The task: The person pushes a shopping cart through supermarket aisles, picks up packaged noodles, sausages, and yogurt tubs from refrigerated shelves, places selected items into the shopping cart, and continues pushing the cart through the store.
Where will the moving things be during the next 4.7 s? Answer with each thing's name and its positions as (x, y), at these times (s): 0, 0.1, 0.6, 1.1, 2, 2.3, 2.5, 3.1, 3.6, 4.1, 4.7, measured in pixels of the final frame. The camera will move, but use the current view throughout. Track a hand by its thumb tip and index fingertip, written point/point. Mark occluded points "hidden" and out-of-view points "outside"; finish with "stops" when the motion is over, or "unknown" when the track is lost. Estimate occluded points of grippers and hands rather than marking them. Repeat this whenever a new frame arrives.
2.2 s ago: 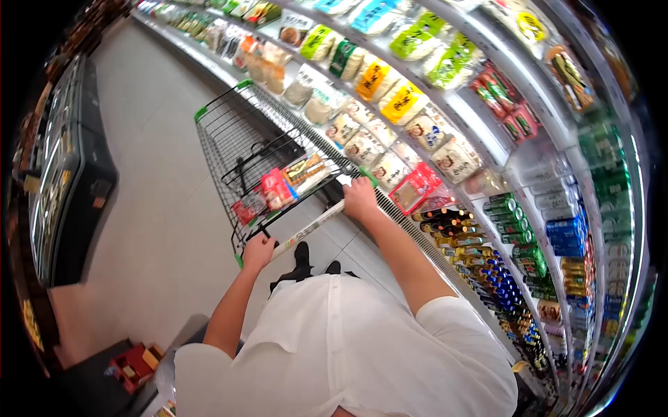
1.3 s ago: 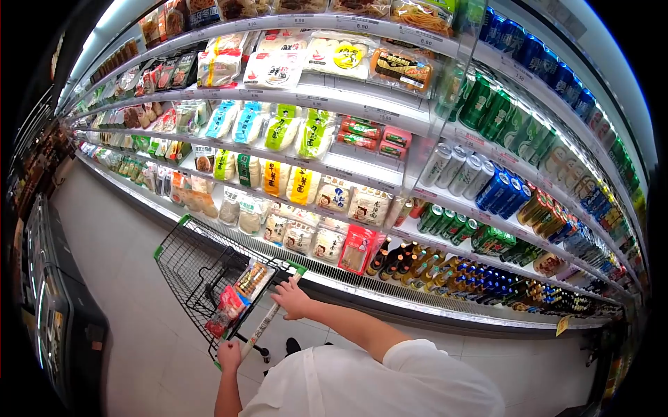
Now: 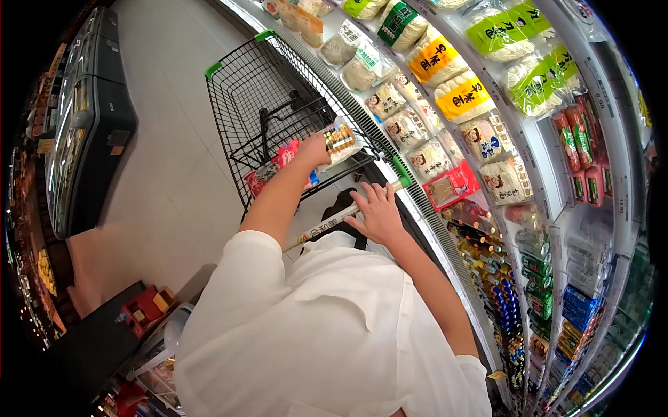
black wire shopping cart with green corners: (287, 120) (284, 111) (285, 96) (357, 100) stops
hot dog sausage pack with black and gold label: (336, 140) (337, 138) (332, 130) (482, 157) (648, 198) (646, 200) stops
egg noodle bag with round yellow label: (347, 151) (347, 151) (347, 151) (347, 151) (347, 151) (347, 151) (347, 151) (347, 151) (347, 151) (331, 134) (336, 134)
left hand: (328, 161)/(320, 139) (331, 161)/(321, 136) (323, 150)/(316, 144) (444, 137)/(483, 125) unknown
right hand: (347, 218)/(355, 192) (347, 216)/(353, 191) (346, 196)/(350, 182) (528, 175)/(482, 151) unknown

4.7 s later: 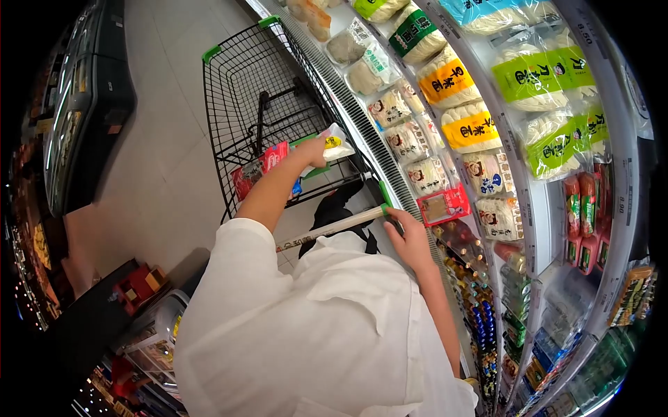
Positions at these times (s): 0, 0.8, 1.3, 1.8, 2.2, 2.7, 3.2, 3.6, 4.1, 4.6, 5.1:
egg noodle bag with round yellow label: (332, 145) (500, 221) (530, 237) hidden hidden hidden hidden hidden hidden hidden hidden
red ham sausage with green label: (572, 206) (572, 206) (572, 206) (572, 206) (572, 206) (572, 206) (572, 206) (571, 216) (528, 235) (316, 167) (308, 150)
small pink ham block with green label: (573, 251) (573, 251) (573, 251) (573, 251) (573, 251) (573, 251) (573, 251) (576, 250) (546, 277) (426, 230) (346, 164)
left hand: (321, 164)/(326, 136) (440, 248)/(498, 249) (528, 258)/(537, 225) unknown
right hand: (388, 225)/(390, 210) (521, 265)/(496, 212) (537, 279)/(536, 249) unknown

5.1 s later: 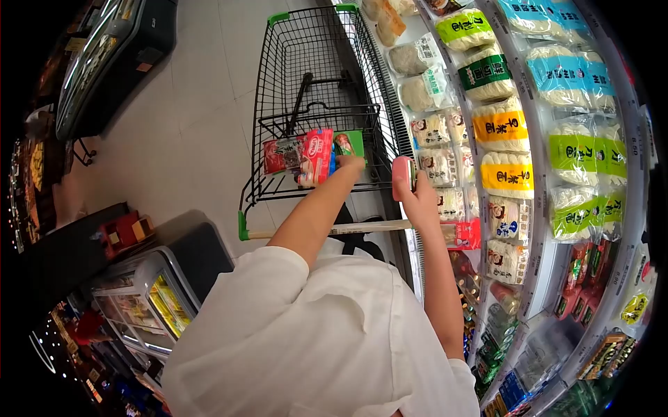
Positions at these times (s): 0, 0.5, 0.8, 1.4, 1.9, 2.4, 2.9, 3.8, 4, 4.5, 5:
black wire shopping cart with green corners: (318, 109) (318, 109) (318, 109) (318, 109) (318, 109) (312, 103) (289, 84) (261, 43) (259, 32) (257, 10) outside
red ham sausage with green label: (344, 146) (347, 146) (343, 150) (338, 151) outside stops
small pink ham block with green label: (404, 176) (362, 144) (352, 138) (347, 137) outside stops
left hand: (361, 163)/(341, 161) (362, 173)/(340, 147) (360, 180)/(351, 155) (366, 176)/(343, 151) (325, 190)/(319, 197) (274, 207)/(272, 216) (275, 188)/(271, 196) (229, 127)/(226, 136) (219, 108)/(216, 117) (209, 65)/(205, 73) (210, 22)/(206, 29)
right hand: (398, 178)/(409, 184) (361, 156)/(377, 149) (357, 153)/(366, 133) (346, 152)/(362, 150) (368, 186)/(373, 172) (374, 209)/(383, 205) (370, 192)/(385, 170) (319, 118)/(342, 103) (307, 101)/(330, 89) (285, 51)/(309, 45) (278, 2)/outside

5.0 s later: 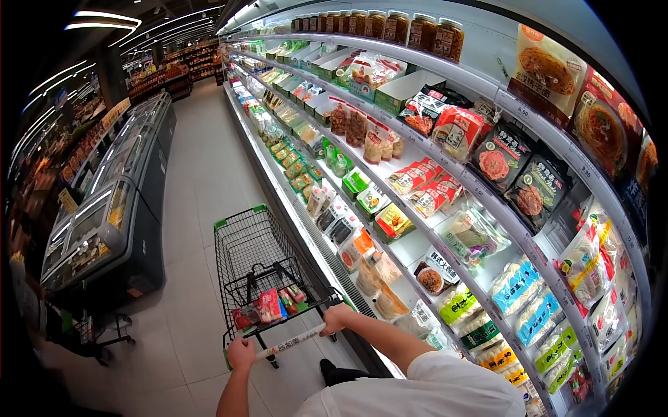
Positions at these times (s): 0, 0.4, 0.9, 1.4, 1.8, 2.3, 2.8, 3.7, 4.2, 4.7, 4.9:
black wire shopping cart with green corners: (261, 268) (250, 240) (242, 206) (242, 180) (243, 168) (235, 163) (233, 164) (230, 158) (232, 157) (235, 139) (235, 139)
red packet of preserved vegetables: (246, 316) (246, 316) (246, 316) (246, 316) (246, 316) (246, 316) (246, 316) (219, 176) (216, 161) (215, 118) (238, 103)
purple and white packet of fern shoots: hidden hidden hidden hidden hidden hidden hidden hidden (220, 160) (220, 111) (231, 106)
left hand: (249, 341)/(246, 347) (236, 298)/(232, 304) (223, 243)/(219, 248) (219, 205)/(216, 210) (217, 187)/(214, 191) (214, 178)/(211, 181) (215, 168)/(213, 170) (216, 172)/(218, 178) (217, 160)/(216, 164) (211, 116)/(210, 117) (237, 97)/(238, 99)
right hand: (323, 337)/(334, 325) (303, 293)/(314, 285) (277, 240)/(288, 236) (266, 202)/(277, 200) (260, 182)/(269, 181) (255, 172)/(262, 171) (254, 168)/(257, 165) (251, 164)/(254, 162) (250, 164)/(253, 161) (235, 124)/(241, 122) (236, 109)/(240, 111)

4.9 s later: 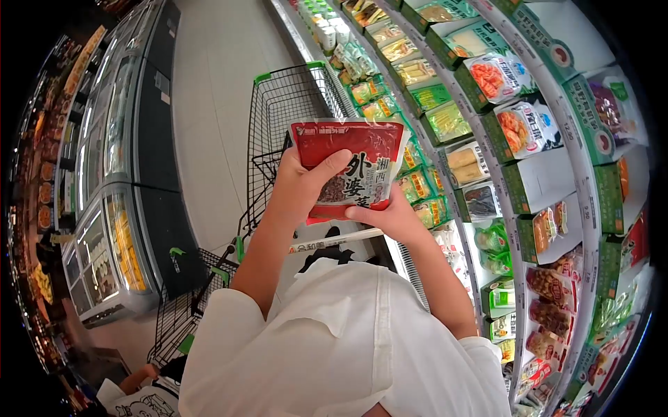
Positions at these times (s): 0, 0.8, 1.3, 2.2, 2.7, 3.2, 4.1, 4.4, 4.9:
red packet of preserved vegetables: (347, 169) (486, 234) (518, 267) (571, 308) (628, 244) (627, 257) (627, 252) (621, 249) (621, 249)
purple and white packet of fern shoots: (312, 144) (531, 228) (585, 219) (602, 81) (614, 97) (615, 111) (622, 121) (612, 120) (612, 120)
left hand: (343, 155)/(343, 143) (539, 276)/(531, 255) (590, 238)/(589, 220) (607, 72)/(602, 68) unknown
right hand: (347, 213)/(351, 178) (518, 291)/(522, 276) (545, 315)/(548, 300) (587, 355)/(596, 337) unknown

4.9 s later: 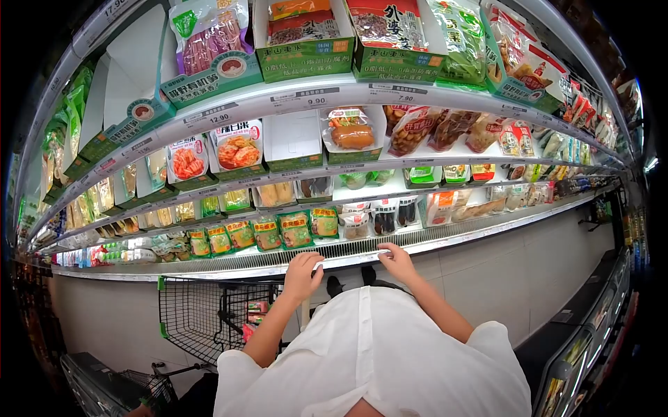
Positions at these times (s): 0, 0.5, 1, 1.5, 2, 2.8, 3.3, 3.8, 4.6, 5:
green pouch of pickled vegetables: (379, 178) (379, 178) (379, 178) (379, 178) (379, 178) (379, 178) (387, 179) (389, 182) (401, 189) (392, 201)
left hand: (320, 268)/(321, 258) (311, 283)/(309, 270) (307, 282)/(300, 272) (333, 261)/(323, 248) (345, 229)/(334, 218) (316, 224)/(305, 215) (268, 184)/(263, 184) (382, 183)/(375, 177) (397, 184)/(396, 182) (387, 201)/(386, 197)
right hand: (379, 256)/(379, 247) (381, 262)/(381, 257) (399, 268)/(398, 264) (426, 202)/(427, 197) (403, 163)/(404, 155) (391, 167)/(394, 159) (394, 182)/(394, 173) (403, 185)/(398, 181) (415, 163)/(420, 162) (429, 166)/(433, 166)

